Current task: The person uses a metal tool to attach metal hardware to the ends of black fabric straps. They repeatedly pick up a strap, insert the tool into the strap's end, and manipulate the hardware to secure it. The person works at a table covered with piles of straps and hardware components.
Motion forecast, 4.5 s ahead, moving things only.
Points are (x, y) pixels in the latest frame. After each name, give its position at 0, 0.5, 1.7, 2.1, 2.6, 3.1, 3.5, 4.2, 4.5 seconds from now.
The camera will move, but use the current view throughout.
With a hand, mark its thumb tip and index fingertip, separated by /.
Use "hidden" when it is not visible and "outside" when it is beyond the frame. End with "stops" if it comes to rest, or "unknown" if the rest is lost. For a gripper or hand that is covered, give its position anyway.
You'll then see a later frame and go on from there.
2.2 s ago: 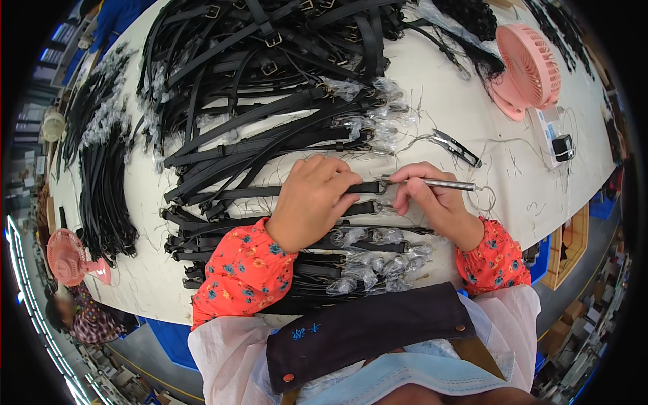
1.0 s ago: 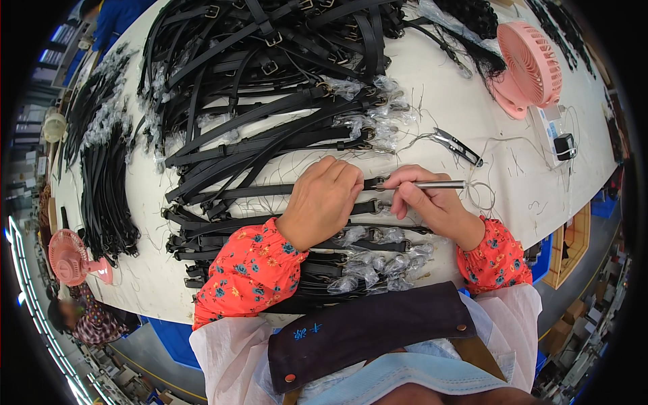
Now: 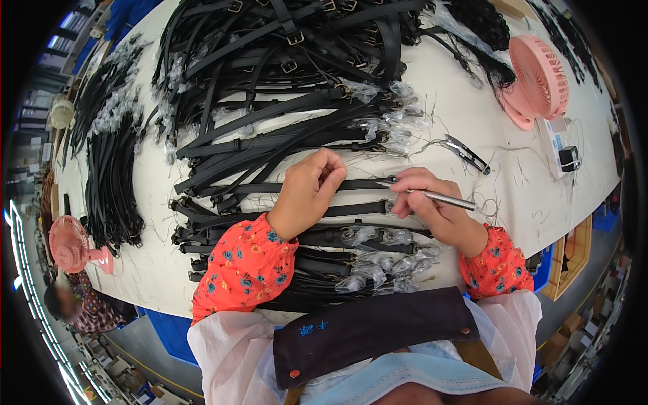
silver pen-shaped metal tool: (437, 197) (406, 204) (409, 195) (415, 192) (412, 194) (411, 194) (406, 200) (447, 169) (431, 183)
black strap with metal clasp: (273, 187) (273, 188) (266, 187) (265, 185) (268, 187) (258, 189) (279, 181) (286, 187) (282, 187)
left hand: (342, 171)/(338, 172) (347, 172)/(342, 172) (340, 186)/(342, 178) (337, 170)/(338, 168) (335, 169)/(336, 170) (333, 168)/(340, 146) (344, 192)/(350, 183) (367, 197)/(373, 187) (358, 187)/(355, 183)
right hand: (409, 197)/(394, 189) (382, 210)/(370, 198) (394, 196)/(386, 184) (396, 194)/(393, 180) (395, 196)/(390, 184) (404, 202)/(391, 188) (398, 202)/(387, 191) (432, 167)/(411, 160) (407, 184)/(390, 185)

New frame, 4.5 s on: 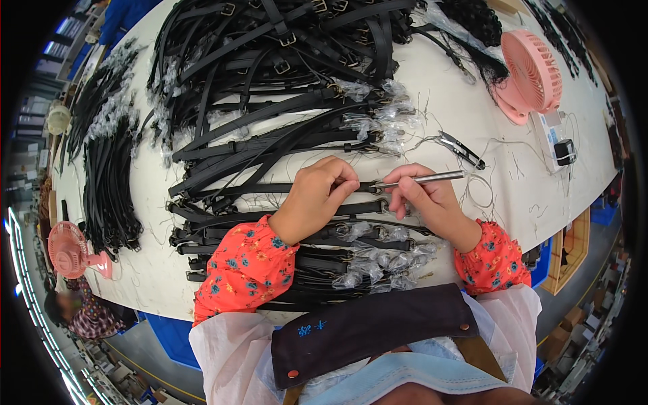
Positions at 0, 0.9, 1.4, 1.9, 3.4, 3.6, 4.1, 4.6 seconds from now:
silver pen-shaped metal tool: (425, 179) (421, 183) (420, 186) (433, 187) (404, 195) (406, 197) (405, 193) (413, 190)
black strap with metal clasp: (277, 187) (275, 187) (277, 186) (273, 190) (361, 206) stops
black strap with metal clasp: hidden hidden hidden hidden (284, 170) (338, 181) (362, 180) (300, 172)
left hand: (353, 185)/(350, 182) (354, 197)/(351, 194) (355, 204)/(352, 201) (350, 200)/(353, 190) (358, 194)/(363, 179) (318, 185)/(321, 173) (355, 189)/(355, 176) (373, 194)/(380, 183)
right hand: (401, 181)/(384, 182) (397, 185)/(381, 184) (394, 189)/(381, 190) (405, 185)/(393, 178) (394, 197)/(388, 190) (400, 198)/(392, 192) (400, 196)/(393, 189) (392, 194)/(394, 187)

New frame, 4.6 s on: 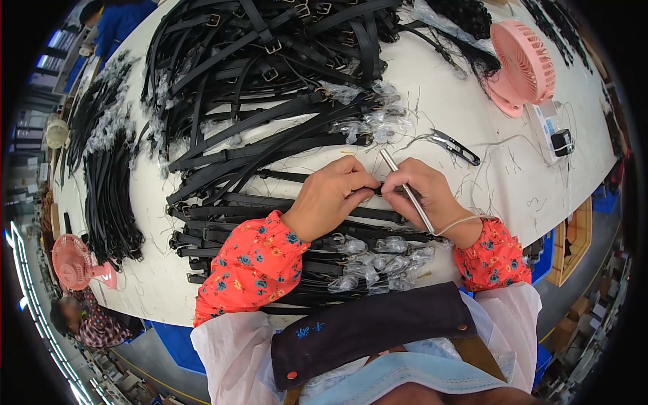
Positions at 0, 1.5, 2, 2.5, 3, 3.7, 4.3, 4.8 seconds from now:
silver pen-shaped metal tool: (407, 190) (424, 174) (427, 174) (396, 195) (402, 187) (443, 161) (420, 177) (424, 181)
black strap with metal clasp: (294, 177) (286, 176) (287, 175) (295, 177) (353, 180) (300, 176) stops
left hand: (367, 195)/(374, 184) (351, 187)/(348, 187) (353, 188)/(348, 188) (359, 185)/(356, 186) (351, 186)/(359, 166) (354, 193)/(356, 187) (353, 192)/(352, 184) (356, 188)/(354, 181)
right hand: (387, 195)/(387, 188) (403, 174)/(388, 181) (405, 175)/(389, 177) (388, 200)/(378, 189) (391, 188)/(385, 180) (436, 155)/(418, 144) (403, 178)/(389, 169) (409, 184)/(395, 172)

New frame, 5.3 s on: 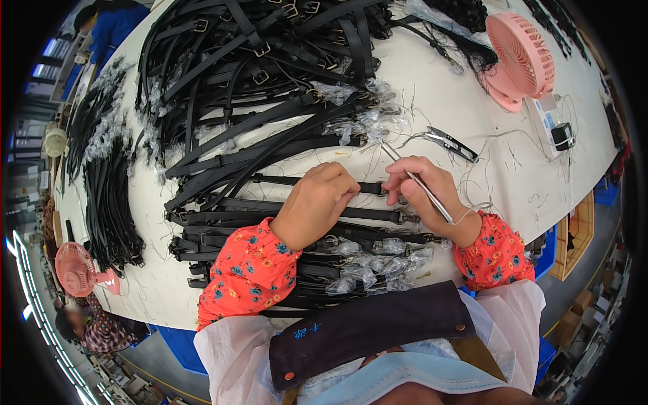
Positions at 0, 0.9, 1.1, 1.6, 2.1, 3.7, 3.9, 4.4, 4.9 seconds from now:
silver pen-shaped metal tool: (417, 182) (426, 172) (426, 173) (423, 174) (422, 175) (426, 187) (422, 194) (421, 196) (432, 181)
black strap with metal clasp: (290, 180) (286, 181) (287, 180) (287, 181) (287, 181) (280, 178) (280, 178) (280, 178) (276, 187)
left hand: (350, 192)/(354, 187) (359, 180)/(354, 178) (357, 176)/(355, 177) (358, 176)/(355, 176) (358, 176)/(355, 176) (340, 193)/(353, 184) (341, 193)/(352, 183) (342, 192)/(353, 184) (347, 183)/(352, 174)
right hand: (401, 184)/(390, 171) (401, 175)/(386, 182) (401, 177)/(385, 183) (399, 177)/(383, 183) (397, 179)/(382, 185) (397, 189)/(382, 188) (394, 196)/(381, 195) (394, 197)/(382, 196) (411, 178)/(394, 167)

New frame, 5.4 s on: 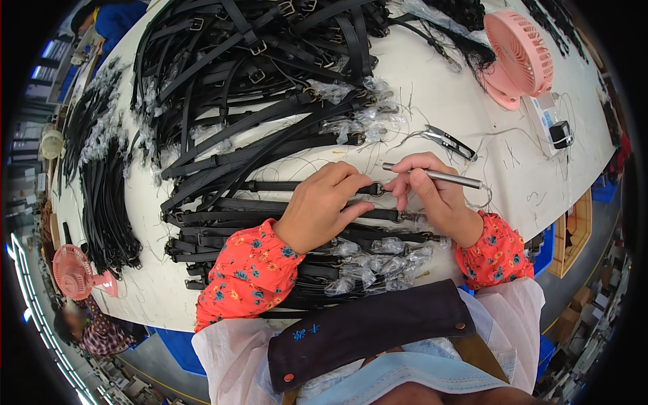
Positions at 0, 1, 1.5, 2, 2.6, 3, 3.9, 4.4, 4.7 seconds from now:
silver pen-shaped metal tool: (433, 175) (418, 181) (422, 180) (416, 182) (424, 182) (426, 179) (429, 171) (420, 181) (419, 182)
black strap with metal clasp: (283, 185) (277, 187) (281, 187) (281, 188) (273, 198) stops
black strap with metal clasp: (301, 143) (301, 143) (301, 143) (301, 143) (301, 143) (286, 145) (280, 176) stops
left hand: (364, 204)/(366, 185) (352, 201)/(350, 198) (353, 201)/(355, 193) (353, 200)/(353, 194) (348, 207)/(354, 203) (329, 170)/(338, 146) (356, 195)/(357, 190) (350, 201)/(349, 197) (350, 203)/(349, 199)
right hand: (414, 175)/(394, 170) (392, 185)/(379, 187) (395, 185)/(383, 192) (391, 187)/(379, 195) (401, 182)/(384, 180) (407, 175)/(387, 164) (408, 171)/(387, 166) (393, 184)/(379, 189) (392, 185)/(378, 189)

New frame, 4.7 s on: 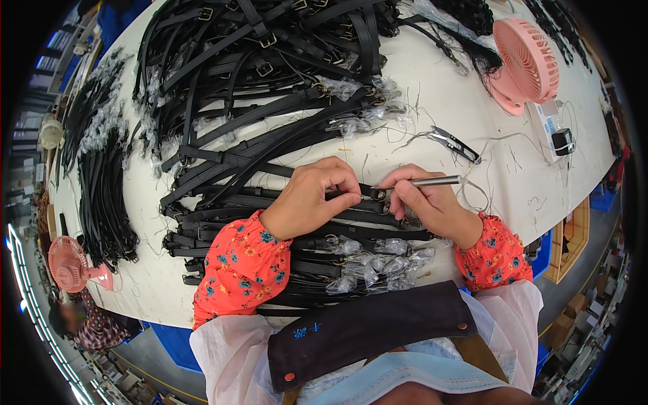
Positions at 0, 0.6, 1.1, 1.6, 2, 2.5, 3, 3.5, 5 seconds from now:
left hand: (353, 201)/(353, 198) (354, 198)/(359, 186) (355, 195)/(354, 190) (356, 191)/(352, 185) (355, 191)/(352, 184) (356, 188)/(353, 182) (359, 179)/(354, 176) (356, 179)/(354, 174) (347, 185)/(351, 181)
right hand: (397, 184)/(382, 189) (402, 180)/(384, 181) (402, 180)/(384, 181) (399, 186)/(381, 191) (397, 186)/(380, 191) (400, 183)/(382, 188) (401, 183)/(383, 186) (400, 184)/(383, 188) (412, 178)/(395, 168)

